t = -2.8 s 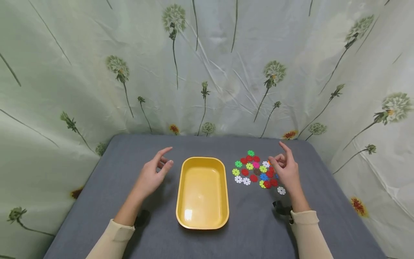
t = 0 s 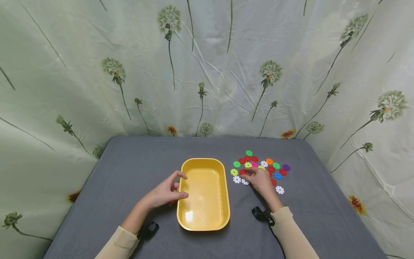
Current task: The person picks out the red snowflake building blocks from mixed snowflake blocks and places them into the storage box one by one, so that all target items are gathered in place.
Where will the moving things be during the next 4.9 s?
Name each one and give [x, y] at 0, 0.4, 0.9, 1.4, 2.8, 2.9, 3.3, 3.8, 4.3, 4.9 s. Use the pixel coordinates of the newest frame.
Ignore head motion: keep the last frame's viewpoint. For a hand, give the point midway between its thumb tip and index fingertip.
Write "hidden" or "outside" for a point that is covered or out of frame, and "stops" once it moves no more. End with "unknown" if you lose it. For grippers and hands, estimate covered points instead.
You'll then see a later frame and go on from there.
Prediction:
yellow plastic storage box: [203, 194] [204, 194] [207, 195] [209, 194] [213, 195] stops
red snowflake block: [243, 173] [243, 173] [243, 171] [234, 164] [196, 173] [197, 174] [198, 177] stops
left hand: [185, 188] [185, 188] [187, 189] [188, 190] [193, 191] stops
right hand: [241, 174] [241, 175] [241, 172] [232, 166] [194, 176] [194, 176] [195, 179] [195, 178] [204, 160] [253, 159]

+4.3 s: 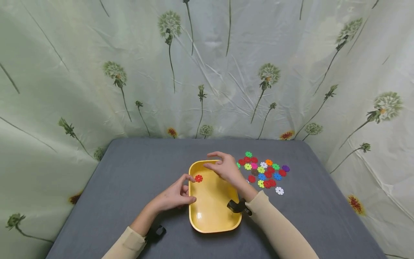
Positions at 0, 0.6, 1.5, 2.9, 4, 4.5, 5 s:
red snowflake block: [252, 179] [252, 179] [252, 179] [252, 178] [252, 178] [245, 169] [225, 157]
right hand: [204, 161] [253, 160] [252, 178] [250, 180] [252, 179] [244, 171] [223, 160]

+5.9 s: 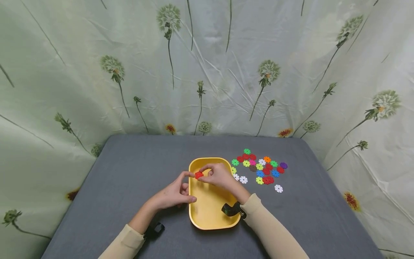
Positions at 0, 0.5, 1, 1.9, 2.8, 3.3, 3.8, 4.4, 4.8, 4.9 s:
red snowflake block: [199, 176] [198, 183] stops
right hand: [197, 178] [196, 185] [196, 186] [223, 159] [275, 169] [268, 181] [266, 181] [268, 181] [268, 178] [266, 175]

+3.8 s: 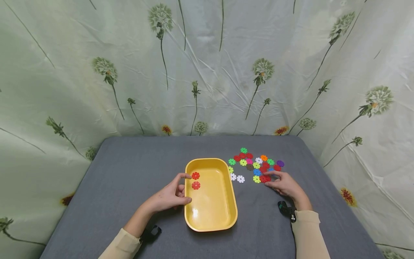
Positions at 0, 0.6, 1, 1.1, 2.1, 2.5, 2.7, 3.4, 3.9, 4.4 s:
red snowflake block: [263, 179] [264, 179] [265, 176] [264, 171] [220, 159] [204, 166] [198, 172] [195, 193] stops
right hand: [263, 180] [265, 180] [265, 177] [263, 174] [220, 161] [204, 168] [198, 175] [195, 194] [195, 197] [194, 185]

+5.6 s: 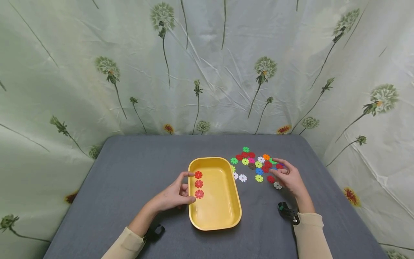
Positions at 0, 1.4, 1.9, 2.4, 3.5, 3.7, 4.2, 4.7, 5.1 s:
red snowflake block: [270, 179] [271, 179] [269, 171] [253, 163] [199, 178] [195, 190] [197, 201] [197, 204] [198, 198]
right hand: [270, 166] [270, 180] [269, 174] [253, 165] [200, 181] [195, 191] [197, 204] [196, 205] [202, 184]

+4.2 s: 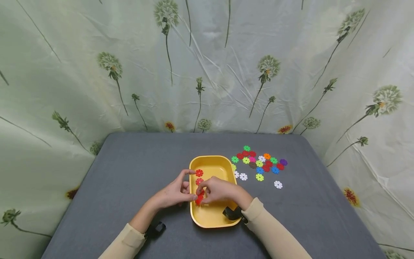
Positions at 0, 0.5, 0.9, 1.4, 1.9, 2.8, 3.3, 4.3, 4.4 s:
yellow plastic storage box: [215, 191] [215, 191] [215, 191] [215, 191] [215, 191] [214, 184] stops
red snowflake block: [267, 168] [267, 168] [267, 168] [267, 168] [267, 168] [266, 168] [267, 168] [252, 159] [248, 158]
right hand: [198, 202] [197, 203] [203, 183] [247, 162] [272, 157] [265, 168] [265, 170] [250, 161] [246, 161]

